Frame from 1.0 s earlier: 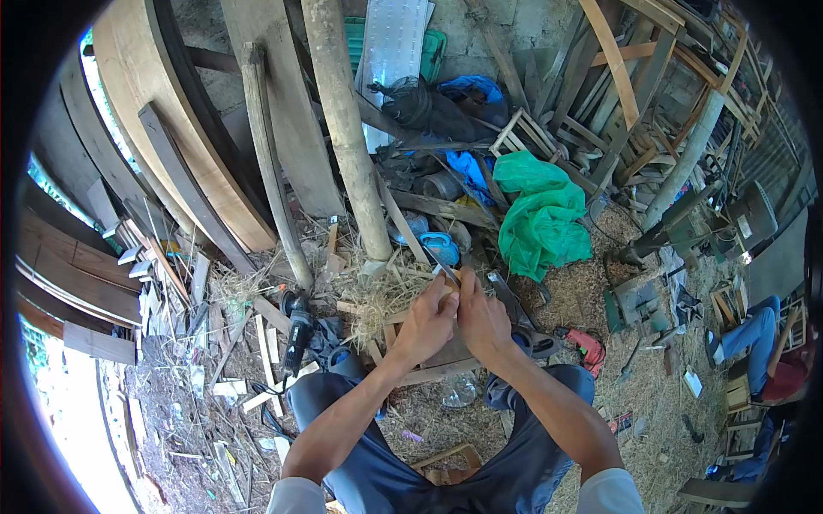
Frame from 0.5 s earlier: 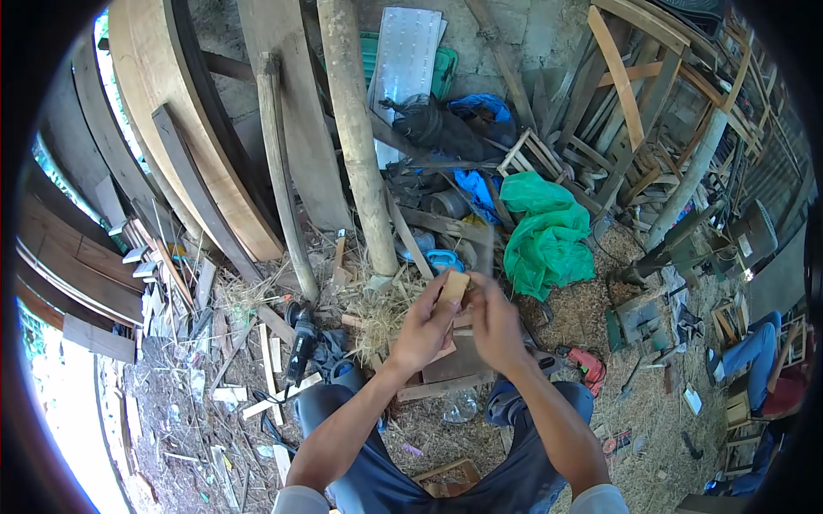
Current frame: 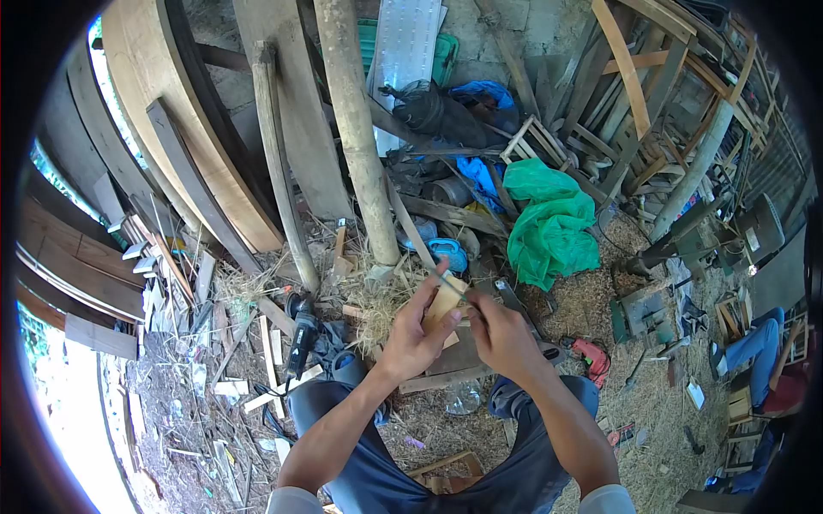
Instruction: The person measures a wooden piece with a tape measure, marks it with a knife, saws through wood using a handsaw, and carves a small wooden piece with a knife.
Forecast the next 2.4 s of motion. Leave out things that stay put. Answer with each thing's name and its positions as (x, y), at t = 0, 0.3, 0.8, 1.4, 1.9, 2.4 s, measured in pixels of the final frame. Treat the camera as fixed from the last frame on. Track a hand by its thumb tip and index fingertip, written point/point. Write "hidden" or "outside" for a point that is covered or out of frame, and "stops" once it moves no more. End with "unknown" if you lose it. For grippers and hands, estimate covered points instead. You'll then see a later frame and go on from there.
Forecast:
small light wooden block: (444, 302) (444, 299) (438, 301) (444, 302) (449, 302) (449, 285)
knife with dark handle: (462, 294) (457, 301) (457, 305) (461, 306) (461, 299) (503, 259)
left hand: (456, 312)/(444, 270) (460, 310)/(448, 267) (454, 311)/(438, 262) (456, 319)/(449, 279) (461, 311)/(454, 271) (463, 297)/(448, 250)
right hand: (474, 314)/(473, 292) (469, 319)/(469, 296) (472, 325)/(469, 304) (473, 324)/(468, 277) (473, 316)/(472, 265) (483, 289)/(487, 278)

